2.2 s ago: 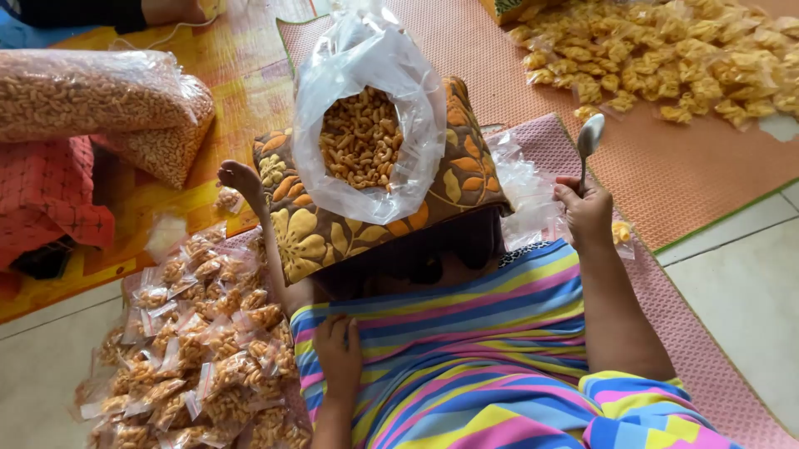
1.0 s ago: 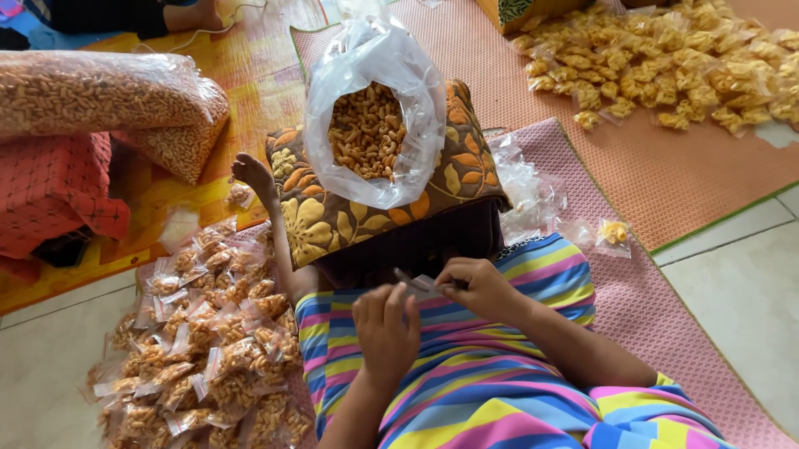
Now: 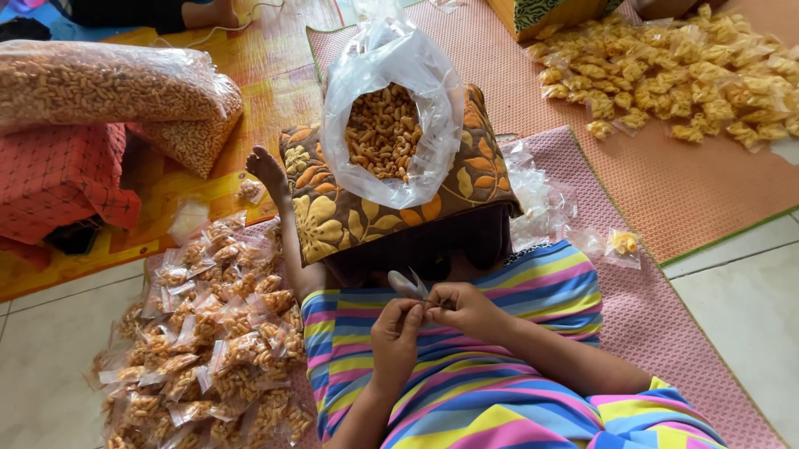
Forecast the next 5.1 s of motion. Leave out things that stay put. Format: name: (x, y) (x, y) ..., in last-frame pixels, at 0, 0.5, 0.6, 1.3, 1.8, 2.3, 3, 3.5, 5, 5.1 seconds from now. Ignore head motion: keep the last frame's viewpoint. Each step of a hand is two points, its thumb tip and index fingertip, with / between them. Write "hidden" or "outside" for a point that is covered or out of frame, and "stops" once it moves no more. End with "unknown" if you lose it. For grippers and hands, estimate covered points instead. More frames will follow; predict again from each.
metal spoon: (418, 293) (431, 255) (429, 253) (447, 236) (418, 182) hidden hidden hidden (405, 147) (409, 149)
small clear zip bag: (419, 291) (410, 286) (412, 284) (411, 297) (391, 301) (373, 311) (369, 323) (362, 319) (368, 321) (366, 314)
left hand: (421, 311)/(424, 308) (404, 287)/(412, 286) (405, 292)/(417, 291) (411, 323)/(411, 323) (388, 330)/(380, 330) (383, 332)/(366, 337) (388, 346)/(359, 300) (387, 339)/(356, 296) (398, 330)/(365, 291) (397, 325)/(361, 285)
right hand: (430, 315)/(429, 318) (433, 290)/(435, 293) (434, 280)/(435, 282) (438, 280)/(417, 272) (453, 199)/(449, 188) (394, 103)/(400, 107) (407, 126)/(413, 114) (405, 173)/(409, 171) (416, 168)/(420, 161) (419, 169)/(423, 166)

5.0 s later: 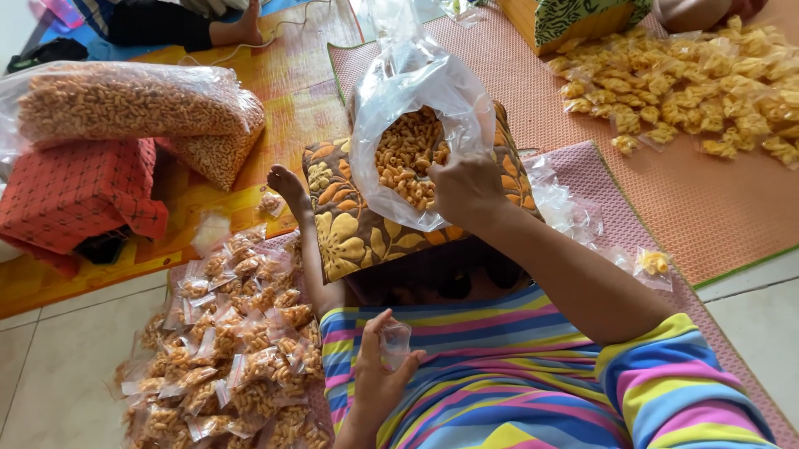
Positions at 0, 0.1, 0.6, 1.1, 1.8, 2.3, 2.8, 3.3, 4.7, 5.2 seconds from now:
metal spoon: (432, 167) (436, 169) (441, 175) (462, 251) (440, 249) (434, 209) (430, 182) (459, 199) (429, 183) (437, 176)
small clear zip bag: (395, 344) (392, 337) (389, 269) (404, 279) (422, 271) (406, 275) (404, 268) stops
left hand: (425, 354)/(392, 313) (424, 349)/(388, 307) (423, 280)/(373, 235) (424, 297)/(386, 237) (448, 283)/(399, 235) (433, 279)/(383, 239) (433, 271)/(378, 231) stops
right hand: (442, 188)/(447, 181) (445, 189)/(449, 186) (465, 179)/(468, 178) (487, 238)/(495, 237) (471, 245)/(476, 248) (443, 181)/(442, 180) (454, 186)/(457, 187) (493, 195)/(489, 191) (449, 184)/(451, 181) (461, 179)/(461, 178)

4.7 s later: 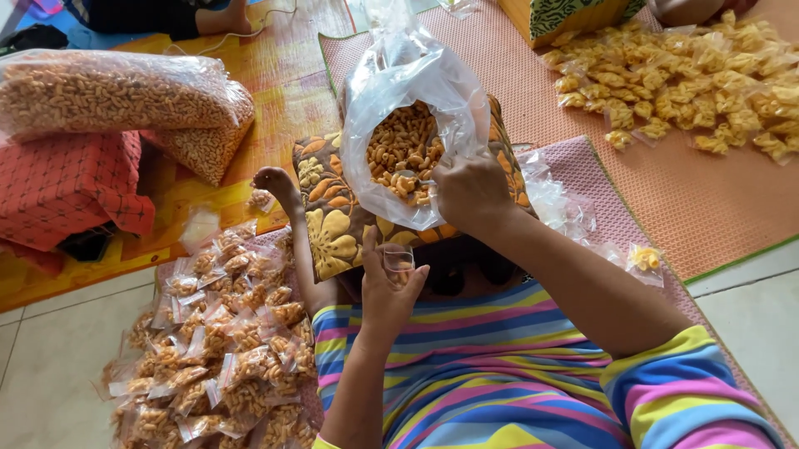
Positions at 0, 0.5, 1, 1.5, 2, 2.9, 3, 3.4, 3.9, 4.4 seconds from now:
metal spoon: (423, 182) (431, 175) (450, 239) (433, 270) (429, 281) (430, 271) (441, 266) (453, 262) (434, 157) (414, 163)
small clear zip bag: (397, 266) (395, 265) (407, 266) (417, 286) (414, 290) (384, 286) (386, 288) (393, 285) (393, 300) (400, 304)
left hand: (428, 271)/(372, 229) (426, 267)/(368, 227) (436, 267)/(378, 227) (439, 297)/(428, 260) (443, 310)/(436, 270) (410, 290)/(405, 269) (409, 291)/(406, 270) (418, 296)/(407, 268) (412, 305)/(404, 285) (399, 328)/(397, 270)
right hand: (444, 183)/(445, 180) (455, 178)/(455, 177) (475, 229)/(484, 226) (445, 243)/(463, 256) (462, 275)/(465, 271) (436, 298)/(435, 283) (431, 294)/(431, 288) (429, 295)/(426, 280) (453, 160)/(457, 158) (436, 170)/(441, 169)

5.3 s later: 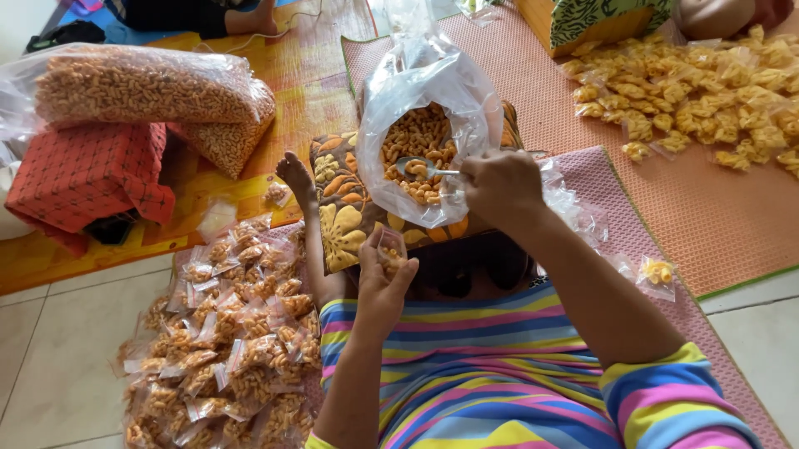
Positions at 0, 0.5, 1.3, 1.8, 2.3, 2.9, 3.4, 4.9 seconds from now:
metal spoon: (439, 171) (438, 232) (452, 234) (453, 255) (456, 257) (448, 241) (448, 259) (429, 181)
small clear zip bag: (391, 254) (410, 258) (423, 284) (422, 288) (422, 290) (418, 283) (423, 285) (401, 259)
left hand: (418, 265)/(384, 229) (434, 260)/(398, 228) (410, 287)/(428, 258) (440, 309)/(434, 273) (437, 308)/(431, 272) (433, 302)/(430, 279) (448, 314)/(435, 280) (429, 281)/(399, 232)
right hand: (466, 178)/(468, 175) (468, 230)/(468, 228) (507, 219)/(496, 219) (491, 249)/(482, 238) (490, 254)/(480, 241) (482, 244)/(484, 228) (455, 266)/(450, 262) (455, 186)/(451, 181)

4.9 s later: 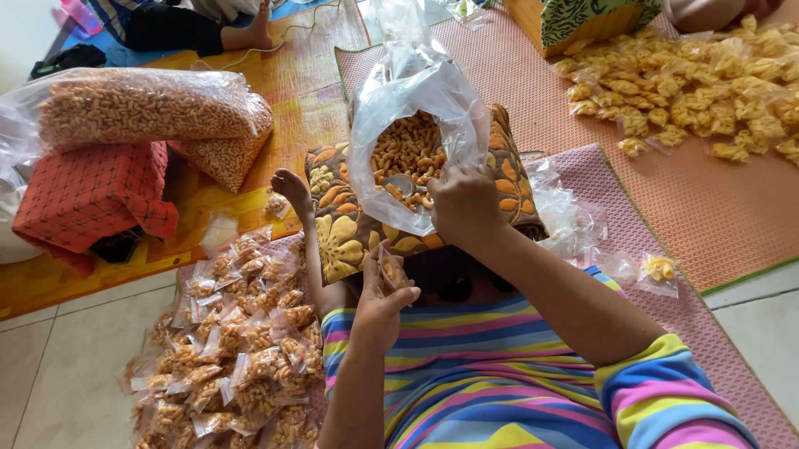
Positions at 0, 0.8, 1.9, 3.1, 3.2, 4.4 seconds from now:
metal spoon: (416, 190) (435, 230) (437, 267) (440, 274) (439, 285) (476, 261)
small clear zip bag: (392, 269) (392, 260) (416, 278) (422, 302) (423, 304) (426, 315)
left hand: (420, 290)/(389, 242) (417, 262)/(378, 238) (425, 294)/(423, 264) (439, 323)/(446, 298) (437, 321)/(445, 290) (411, 304)/(443, 291)
right hand: (442, 193)/(438, 188) (468, 228)/(474, 226) (469, 253)/(466, 264) (471, 277)/(467, 264) (473, 282)/(464, 269) (471, 288)/(467, 264)

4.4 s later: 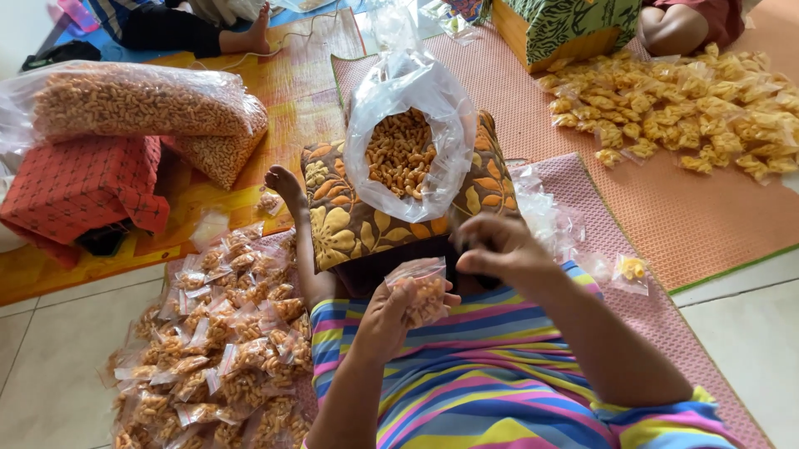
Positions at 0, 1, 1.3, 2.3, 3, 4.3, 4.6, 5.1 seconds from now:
metal spoon: (467, 243) (475, 272) (486, 271) (490, 282) (493, 296) (493, 329) (492, 322) (476, 287)
small clear zip bag: (419, 292) (425, 298) (434, 300) (434, 304) (438, 304) (443, 323) (435, 319) (416, 321)
left hand: (406, 280)/(436, 272) (407, 288)/(409, 290) (410, 298)/(407, 292) (422, 297)/(421, 295) (439, 294)/(434, 294) (439, 314)/(438, 312) (427, 318)/(422, 316) (396, 321)/(387, 322)
right hand: (462, 268)/(459, 246) (444, 281)/(449, 280) (449, 282)/(451, 278) (447, 293)/(447, 285) (442, 297)/(443, 288) (446, 317)/(447, 307) (451, 314)/(452, 306) (443, 304)/(454, 301)

